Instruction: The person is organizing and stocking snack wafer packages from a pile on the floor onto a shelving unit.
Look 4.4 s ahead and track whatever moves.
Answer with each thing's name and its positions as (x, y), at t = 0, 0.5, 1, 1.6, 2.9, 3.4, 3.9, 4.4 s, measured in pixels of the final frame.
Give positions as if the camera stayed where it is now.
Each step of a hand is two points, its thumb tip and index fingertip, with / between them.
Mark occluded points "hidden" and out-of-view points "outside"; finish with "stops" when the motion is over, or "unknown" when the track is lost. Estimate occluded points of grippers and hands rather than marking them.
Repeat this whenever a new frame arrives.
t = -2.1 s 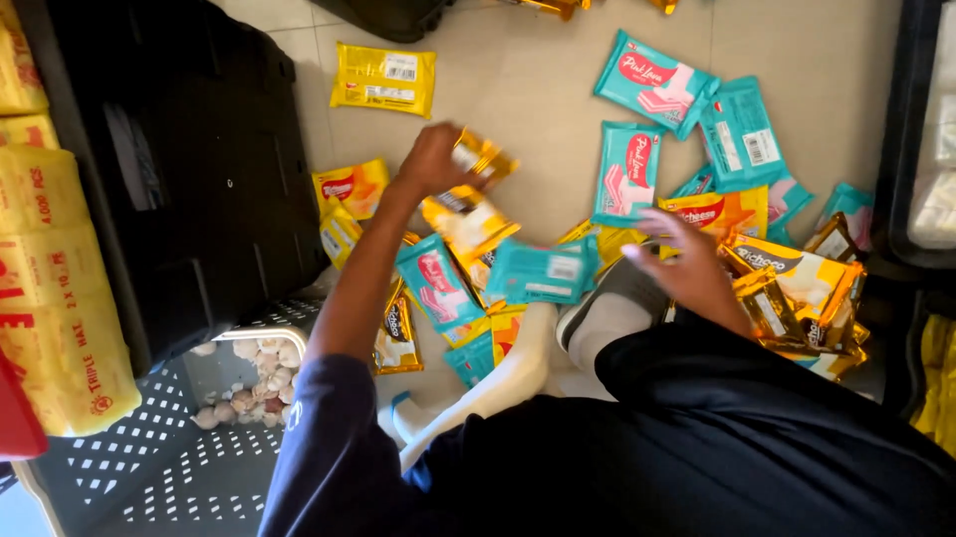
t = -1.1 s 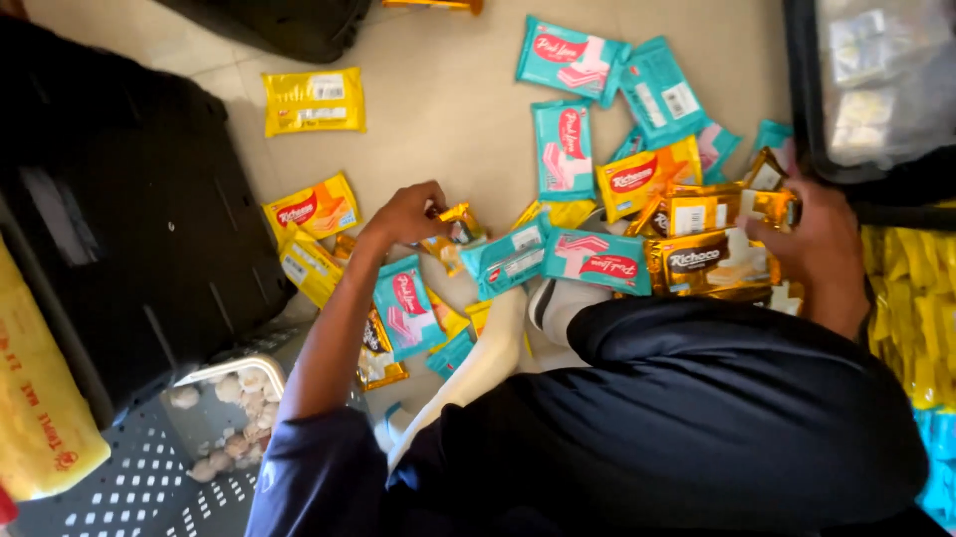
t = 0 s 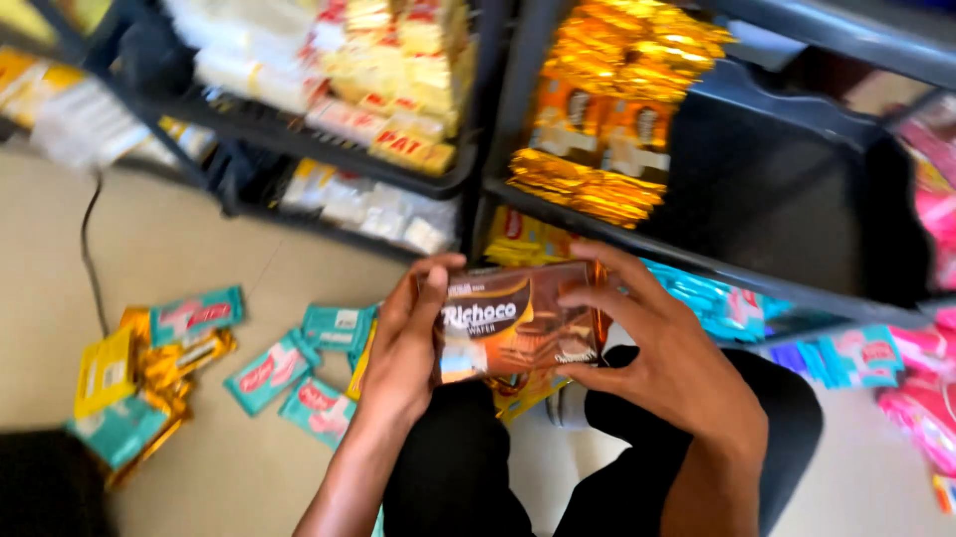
brown Richoco wafer pack: (517, 321) (628, 343) (808, 401) hidden outside hidden hidden hidden
blue Richoco wafer pack: hidden hidden hidden (482, 296) (482, 296) (482, 296) (482, 296) (460, 284)
left hand: (438, 271)/(460, 260) (544, 338)/(541, 304) (665, 432)/(668, 310) outside outside (599, 12)/outside (387, 330)/(387, 317) (404, 342)/(405, 336)
right hand: (564, 381)/(560, 297) (659, 476)/(691, 356) (854, 412)/(886, 382) outside outside (585, 213)/(593, 131) (549, 300)/(535, 286) (462, 309)/(468, 288)

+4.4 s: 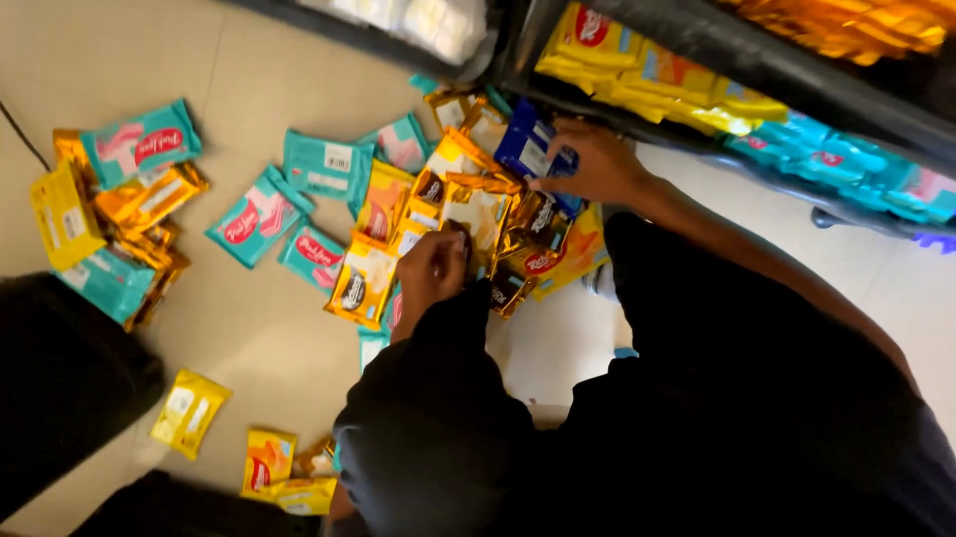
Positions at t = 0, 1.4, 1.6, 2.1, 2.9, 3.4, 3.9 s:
blue Richoco wafer pack: (535, 151) (659, 216) outside hidden hidden hidden hidden
left hand: (457, 244)/(457, 235) (500, 281)/(488, 196) (622, 362)/(649, 221) unknown
right hand: (537, 192)/(546, 157) (760, 318)/(799, 242) unknown

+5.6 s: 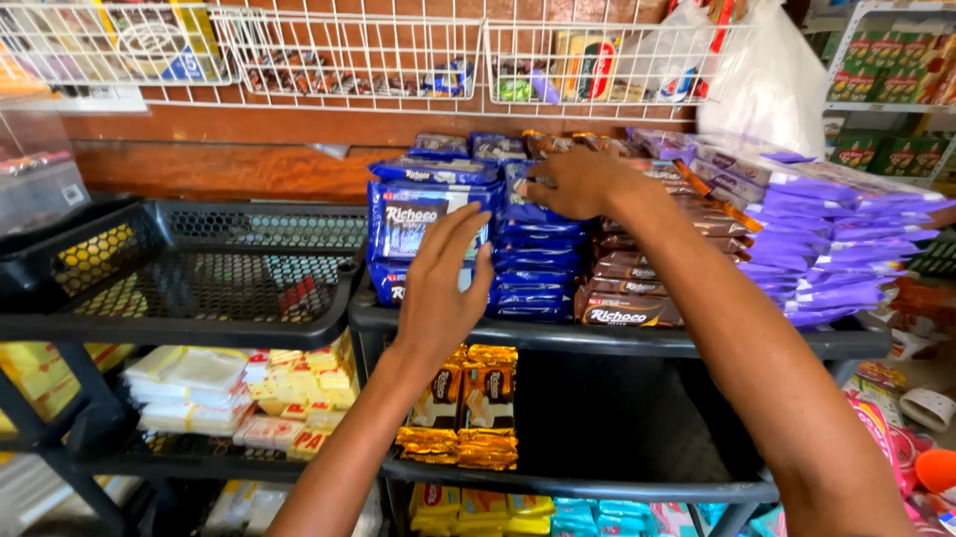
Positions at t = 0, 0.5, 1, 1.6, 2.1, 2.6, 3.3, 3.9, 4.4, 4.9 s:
left hand: (488, 250)/(487, 219) outside outside outside outside outside outside outside outside outside
right hand: (521, 194)/(527, 175) (373, 469)/(373, 464) outside outside outside outside outside outside outside outside

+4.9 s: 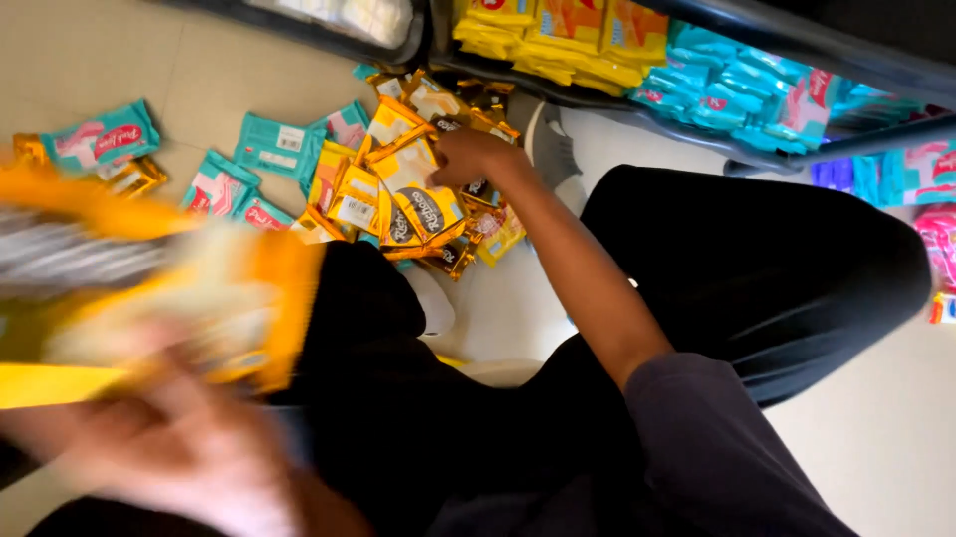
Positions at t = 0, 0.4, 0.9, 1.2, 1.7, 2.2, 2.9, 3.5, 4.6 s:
gold Richoco wafer pack: (157, 291) (408, 174) (503, 258) hidden outside hidden hidden hidden hidden
gold Richoco wafer pack: (418, 188) hidden hidden hidden hidden hidden hidden (418, 214) (456, 178)
left hand: (143, 338)/(81, 323) (377, 224)/(349, 189) (464, 280)/(420, 209) (512, 202)/(491, 38) outside outside (441, 17)/(429, 1) (446, 165)/(413, 160) (430, 125)/(422, 134)
right hand: (429, 186)/(448, 173) (401, 166)/(396, 109) (505, 298)/(544, 180) (574, 212)/(598, 49) outside outside (480, 24)/(502, 13) (455, 241)/(460, 221) (482, 224)/(486, 195)

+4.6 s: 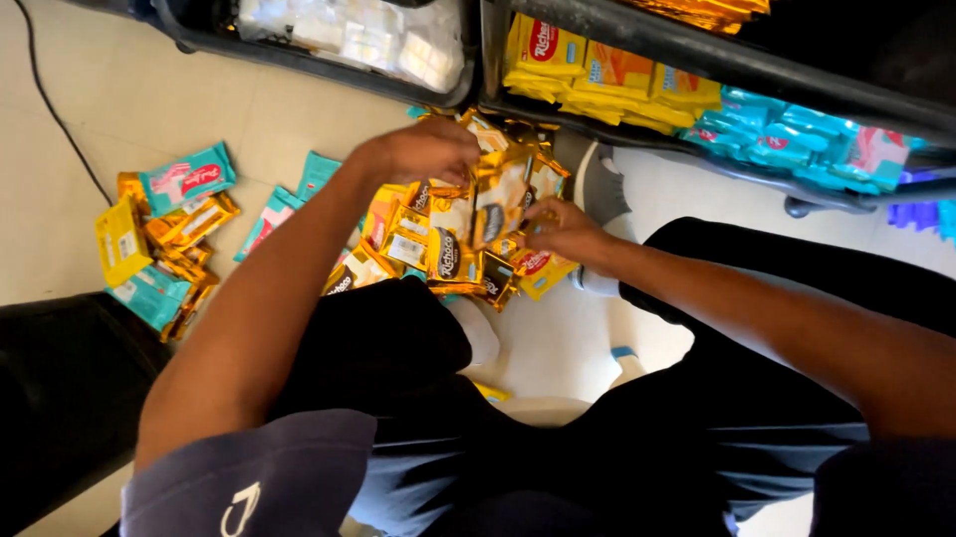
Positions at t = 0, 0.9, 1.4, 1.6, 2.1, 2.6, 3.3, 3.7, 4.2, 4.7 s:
gold Richoco wafer pack: (500, 201) (537, 216) outside outside outside outside outside stops
gold Richoco wafer pack: (450, 239) (450, 239) (450, 239) (450, 239) (450, 239) (450, 239) (450, 239) (450, 239) (450, 239) (471, 244)
left hand: (478, 155)/(471, 163) (497, 213)/(500, 188) (608, 66)/(606, 41) (605, 11)/outside outside (649, 79)/(668, 11) (580, 104)/(588, 89) (510, 198)/(507, 181) (444, 208)/(433, 191) (441, 229)/(456, 202)
right hand: (522, 245)/(526, 218) (608, 219)/(586, 220) (664, 75)/(657, 36) (715, 10)/outside (680, 38)/outside (686, 9)/outside (655, 39)/(693, 24) (544, 170)/(557, 177) (502, 284)/(504, 273) (480, 288)/(479, 265)

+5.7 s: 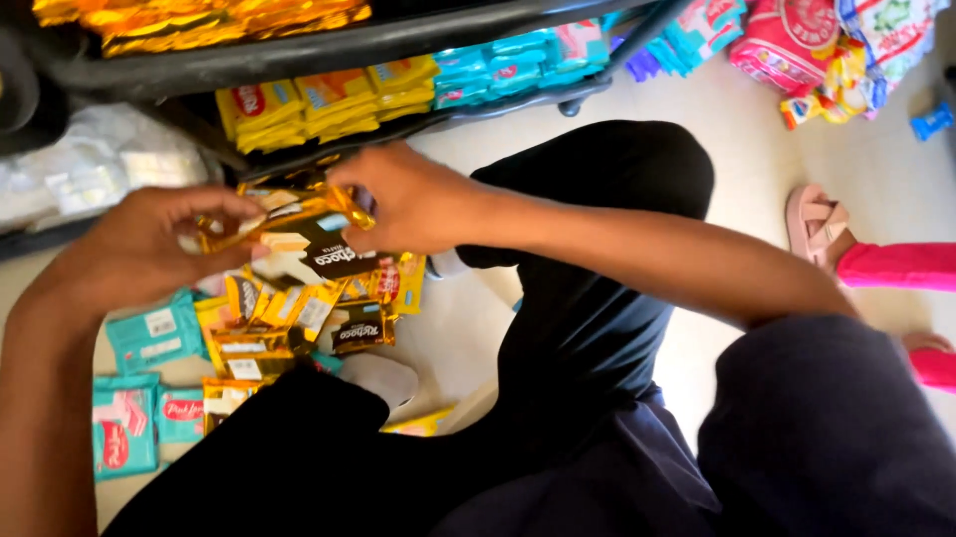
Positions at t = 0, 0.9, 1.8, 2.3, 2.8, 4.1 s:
left hand: (256, 255)/(255, 223) (176, 97)/(130, 12) (126, 75)/outside (160, 100)/outside (144, 94)/outside (285, 263)/(256, 257)
right hand: (350, 248)/(356, 211) (305, 118)/outside outside outside outside (336, 246)/(341, 207)

